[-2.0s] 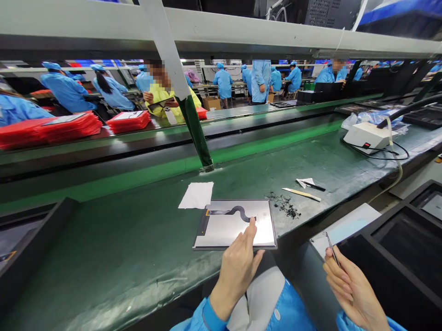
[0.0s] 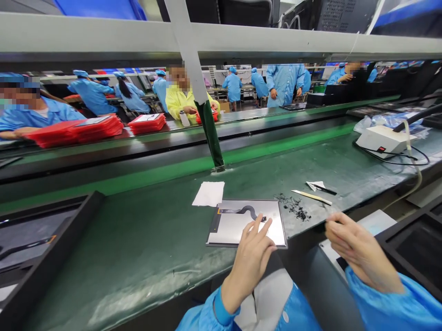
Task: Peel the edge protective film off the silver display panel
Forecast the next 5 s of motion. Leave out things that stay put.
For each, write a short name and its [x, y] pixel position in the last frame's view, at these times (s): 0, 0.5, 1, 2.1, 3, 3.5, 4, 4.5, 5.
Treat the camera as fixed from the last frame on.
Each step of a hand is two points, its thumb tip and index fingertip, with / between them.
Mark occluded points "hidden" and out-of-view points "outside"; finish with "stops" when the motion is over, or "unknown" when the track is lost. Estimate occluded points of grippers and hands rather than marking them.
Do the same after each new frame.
metal tweezers: [329, 214] [273, 257] [275, 256] [273, 258] [297, 245] [311, 241] [325, 240] [341, 239] [353, 235]
left hand: [269, 242]/[273, 251] [265, 234]/[264, 240] [265, 250]/[268, 258] [230, 250]/[230, 228] [240, 262]/[241, 242] stops
right hand: [327, 224]/[326, 227] [273, 257]/[275, 269] [275, 253]/[272, 269] [277, 254]/[269, 267] [301, 243]/[291, 255] [314, 241]/[304, 251] [327, 237]/[320, 249] [341, 234]/[332, 245] [352, 232]/[344, 241]

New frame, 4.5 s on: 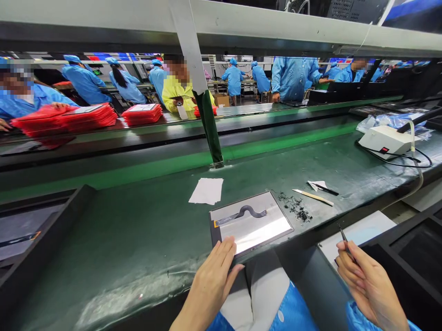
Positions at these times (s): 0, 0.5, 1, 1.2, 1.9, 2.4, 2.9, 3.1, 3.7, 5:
metal tweezers: [345, 243] [359, 240] [364, 237] [350, 240] [270, 253] [271, 263] [268, 261] stops
left hand: [238, 263]/[238, 245] [237, 263]/[239, 245] [238, 264]/[238, 246] [245, 251]/[246, 243] [256, 236]/[260, 244] [248, 243]/[254, 252] [244, 240]/[252, 227] [240, 253]/[247, 235] stops
right hand: [345, 238]/[335, 248] [358, 237]/[347, 244] [362, 233]/[352, 244] [350, 236]/[340, 248] [272, 254]/[272, 262] [271, 253]/[265, 266] [270, 255]/[266, 270] [268, 255]/[265, 269] [267, 258]/[265, 271] [266, 260]/[266, 269]

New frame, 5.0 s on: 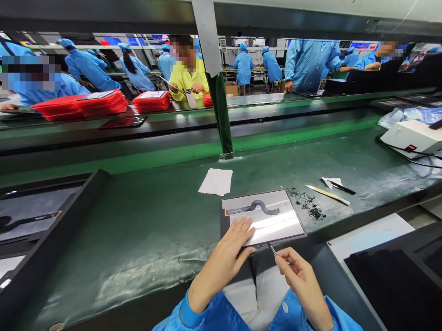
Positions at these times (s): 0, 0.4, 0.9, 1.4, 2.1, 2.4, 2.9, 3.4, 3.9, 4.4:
metal tweezers: [276, 254] [276, 251] [277, 250] [280, 249] [297, 246] [310, 241] [333, 236] [364, 231] [385, 223] [407, 214]
right hand: [277, 255]/[275, 263] [278, 252]/[279, 262] [280, 248]/[275, 259] [283, 249]/[277, 259] [302, 245]/[292, 255] [316, 243]/[304, 251] [338, 237]/[327, 246] [369, 230]/[352, 234] [392, 223]/[371, 224] [410, 214]/[392, 218]

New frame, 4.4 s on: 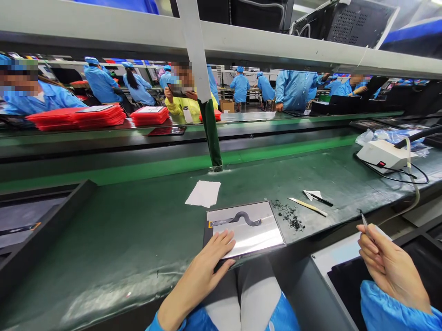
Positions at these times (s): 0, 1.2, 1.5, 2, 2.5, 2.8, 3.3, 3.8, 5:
silver display panel with flex cable: [242, 230] [219, 239] stops
metal tweezers: [365, 223] [345, 211] [352, 209] [320, 225] [266, 252] [257, 263] [257, 268] [257, 265] [279, 253]
left hand: [230, 259]/[238, 242] [196, 277]/[207, 257] [196, 277]/[207, 257] [224, 254]/[230, 251] [242, 246]/[245, 254] [248, 243]/[251, 249] [244, 256]/[252, 262] [241, 246]/[247, 248] [243, 264]/[249, 248]
right hand: [365, 224]/[356, 228] [341, 210]/[341, 218] [347, 207]/[348, 215] [323, 224]/[318, 229] [266, 248]/[265, 257] [259, 265]/[258, 275] [258, 263]/[256, 275] [260, 262]/[255, 277] [281, 249]/[275, 264]

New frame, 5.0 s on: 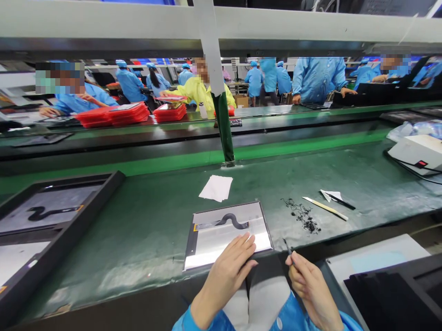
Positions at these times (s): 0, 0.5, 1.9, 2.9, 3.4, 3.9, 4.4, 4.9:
metal tweezers: [291, 255] [309, 242] [275, 263] [277, 263] [280, 265] [285, 262] [285, 261] [280, 288]
left hand: [253, 261]/[259, 246] [253, 261]/[259, 246] [261, 240]/[264, 247] [260, 246]/[271, 237] [261, 247]/[272, 239] [260, 247]/[273, 239] [262, 254]/[272, 242] [255, 276]/[271, 264]
right hand: [293, 251]/[286, 265] [314, 243]/[305, 256] [279, 257]/[273, 272] [280, 259]/[271, 274] [283, 258]/[275, 275] [286, 256]/[279, 272] [287, 256]/[280, 273] [284, 290]/[281, 300]

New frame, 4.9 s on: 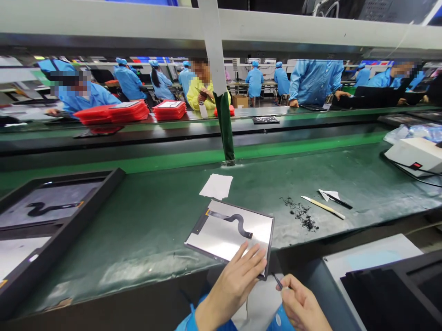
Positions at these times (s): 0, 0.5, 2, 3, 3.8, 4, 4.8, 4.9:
metal tweezers: [279, 283] [272, 284] [280, 256] [287, 221] [291, 207] [291, 205] [291, 201] [288, 211]
left hand: [255, 272]/[270, 260] [251, 275]/[263, 267] [251, 275]/[263, 267] [250, 275]/[263, 264] [250, 275]/[263, 265] [250, 275]/[263, 264] [255, 282]/[263, 264] [261, 288]/[264, 263]
right hand: [283, 285]/[279, 295] [273, 287]/[272, 296] [284, 251]/[281, 270] [292, 219]/[288, 233] [293, 204]/[289, 217] [293, 202]/[289, 214] [294, 199]/[289, 211] [291, 208]/[288, 219]

